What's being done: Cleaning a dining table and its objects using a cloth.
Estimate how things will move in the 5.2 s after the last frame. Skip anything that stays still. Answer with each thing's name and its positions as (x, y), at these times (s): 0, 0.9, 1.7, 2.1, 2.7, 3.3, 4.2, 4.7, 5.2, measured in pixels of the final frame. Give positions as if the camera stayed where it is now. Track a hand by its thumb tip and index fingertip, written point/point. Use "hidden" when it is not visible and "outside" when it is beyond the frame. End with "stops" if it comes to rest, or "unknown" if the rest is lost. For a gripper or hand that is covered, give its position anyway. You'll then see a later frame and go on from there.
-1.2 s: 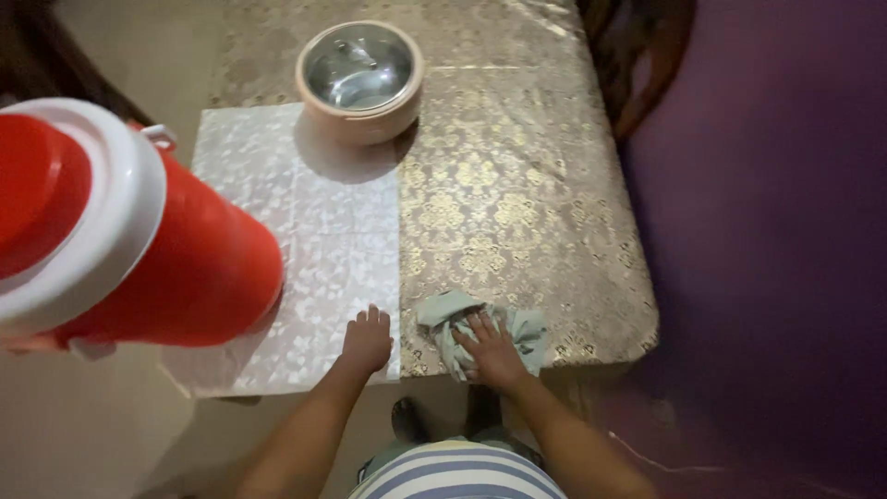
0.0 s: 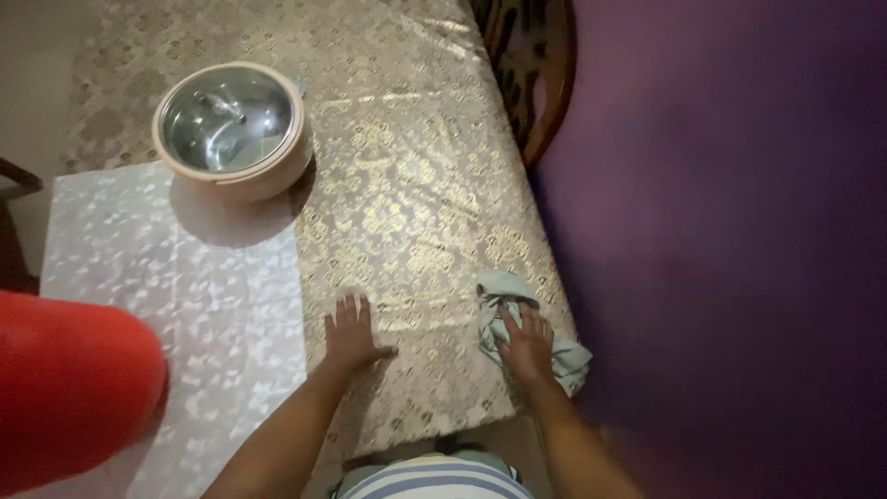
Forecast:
pale green cleaning cloth: (524, 330) (555, 141) (559, 119) (536, 161) (530, 205) (498, 338) (576, 384) (414, 402) (312, 465)
left hand: (396, 351)/(361, 294) (412, 357)/(397, 276) (425, 347)/(411, 282) (419, 341)/(402, 268) (420, 363)/(401, 317) (415, 393)/(395, 336) (361, 478)/(366, 428) outside/(328, 483) outside
right hand: (498, 343)/(503, 306) (549, 146)/(556, 103) (550, 137)/(547, 110) (538, 176)/(538, 163) (527, 221)/(520, 206) (478, 383)/(477, 344) (549, 401)/(570, 368) (410, 437)/(397, 394) outside/(287, 484)

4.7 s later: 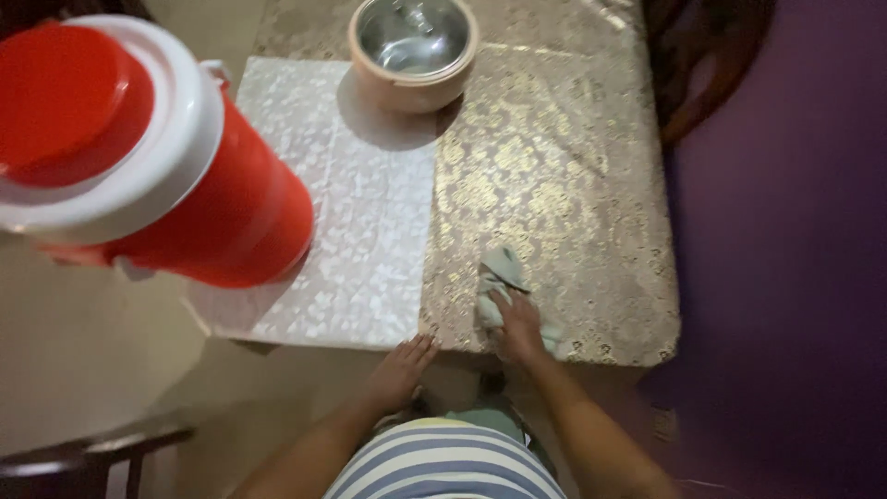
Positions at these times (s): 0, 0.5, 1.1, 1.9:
pale green cleaning cloth: (507, 298) (425, 327) (567, 330) (435, 375)
left hand: (420, 391)/(435, 346) (370, 397)/(371, 355) (377, 389)/(366, 353) (360, 423)/(358, 387)
right hand: (500, 327)/(495, 289) (426, 375)/(406, 336) (558, 363)/(558, 318) (433, 362)/(455, 330)

